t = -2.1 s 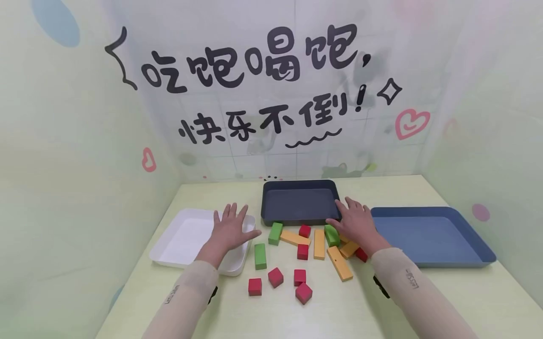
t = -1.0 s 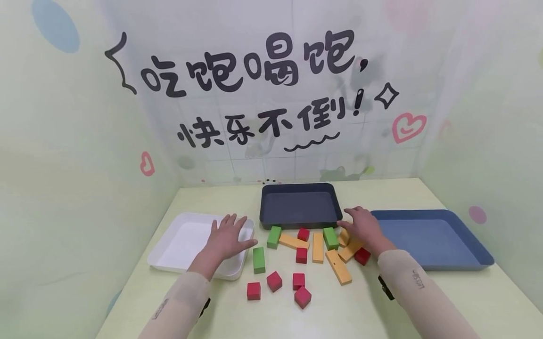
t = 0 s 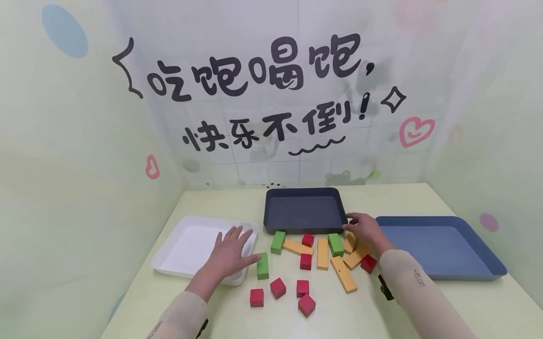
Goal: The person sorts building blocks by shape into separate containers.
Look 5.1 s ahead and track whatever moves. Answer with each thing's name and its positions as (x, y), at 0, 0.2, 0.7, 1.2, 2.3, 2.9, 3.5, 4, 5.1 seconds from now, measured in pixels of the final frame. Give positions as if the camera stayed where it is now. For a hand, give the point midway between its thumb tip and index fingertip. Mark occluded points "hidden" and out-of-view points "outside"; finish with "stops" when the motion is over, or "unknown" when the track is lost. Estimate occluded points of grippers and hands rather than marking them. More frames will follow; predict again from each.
green rectangular block: (263, 266) (263, 266) (263, 266) (263, 266) (264, 267) (272, 265) (257, 241) (220, 229) (199, 240)

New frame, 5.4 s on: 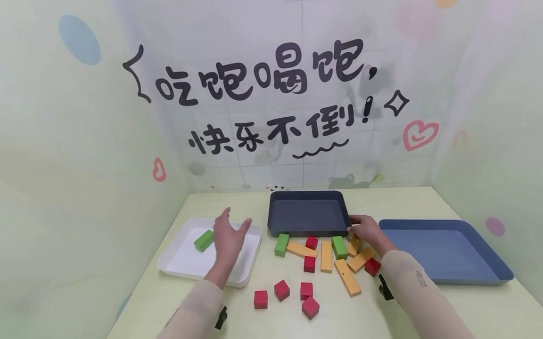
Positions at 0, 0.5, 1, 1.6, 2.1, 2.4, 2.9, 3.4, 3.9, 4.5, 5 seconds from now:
green rectangular block: (282, 245) (282, 245) (282, 242) (282, 242) (282, 242) (282, 238) (255, 229) (229, 233) (215, 236) (215, 244) (213, 245)
left hand: (231, 213) (273, 230) (274, 241) (274, 246) (273, 245) (272, 241) (245, 232) (219, 235) (205, 239) (201, 236) (213, 229)

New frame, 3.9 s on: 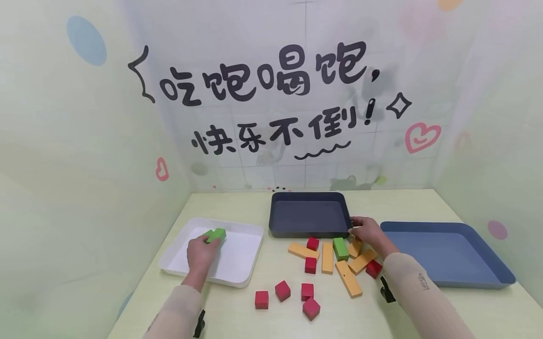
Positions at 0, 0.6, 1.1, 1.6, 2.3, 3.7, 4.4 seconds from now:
green rectangular block: (216, 236) (216, 244) (214, 245) stops
left hand: (207, 239) (203, 236) (215, 229) (235, 224) (272, 226) (338, 243) (333, 250)

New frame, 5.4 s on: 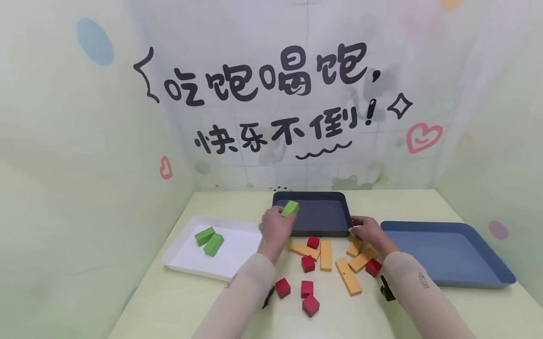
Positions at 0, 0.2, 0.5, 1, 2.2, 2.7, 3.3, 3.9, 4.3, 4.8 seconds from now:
green rectangular block: (289, 209) (264, 209) (239, 224) (228, 235) (226, 242) stops
left hand: (282, 211) (256, 211) (231, 226) (219, 237) (258, 225) (263, 225) stops
right hand: (343, 224) (343, 224) (343, 224) (343, 224) (342, 224) (343, 224) (336, 214) (307, 250) (306, 283) (301, 300)

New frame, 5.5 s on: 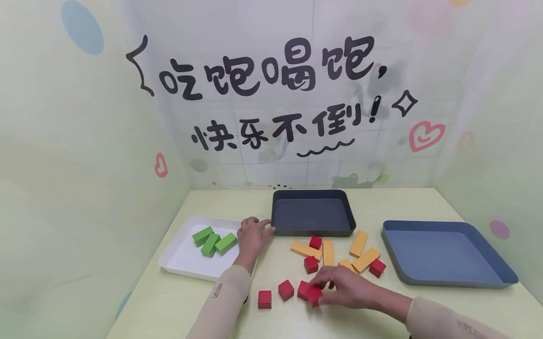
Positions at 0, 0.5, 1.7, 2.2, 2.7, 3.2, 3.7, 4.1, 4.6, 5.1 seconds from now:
red cube: (315, 296) (321, 237) (291, 219) stops
red cube: (265, 299) (265, 299) (265, 299) (265, 299) (265, 299) (265, 299) (265, 299) (264, 299) (267, 296) (283, 253)
right hand: (304, 293) (312, 236) (287, 211) (289, 215) (279, 238) (265, 278) (259, 293) (256, 299) (258, 294) (275, 250)

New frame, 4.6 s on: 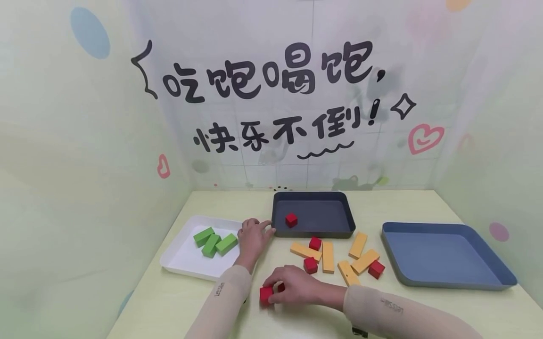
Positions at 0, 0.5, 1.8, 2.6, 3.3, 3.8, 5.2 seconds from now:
red cube: (266, 296) (283, 253) (302, 220) stops
right hand: (258, 294) (275, 250) (301, 208) (304, 211) (301, 236) (300, 255) (296, 287)

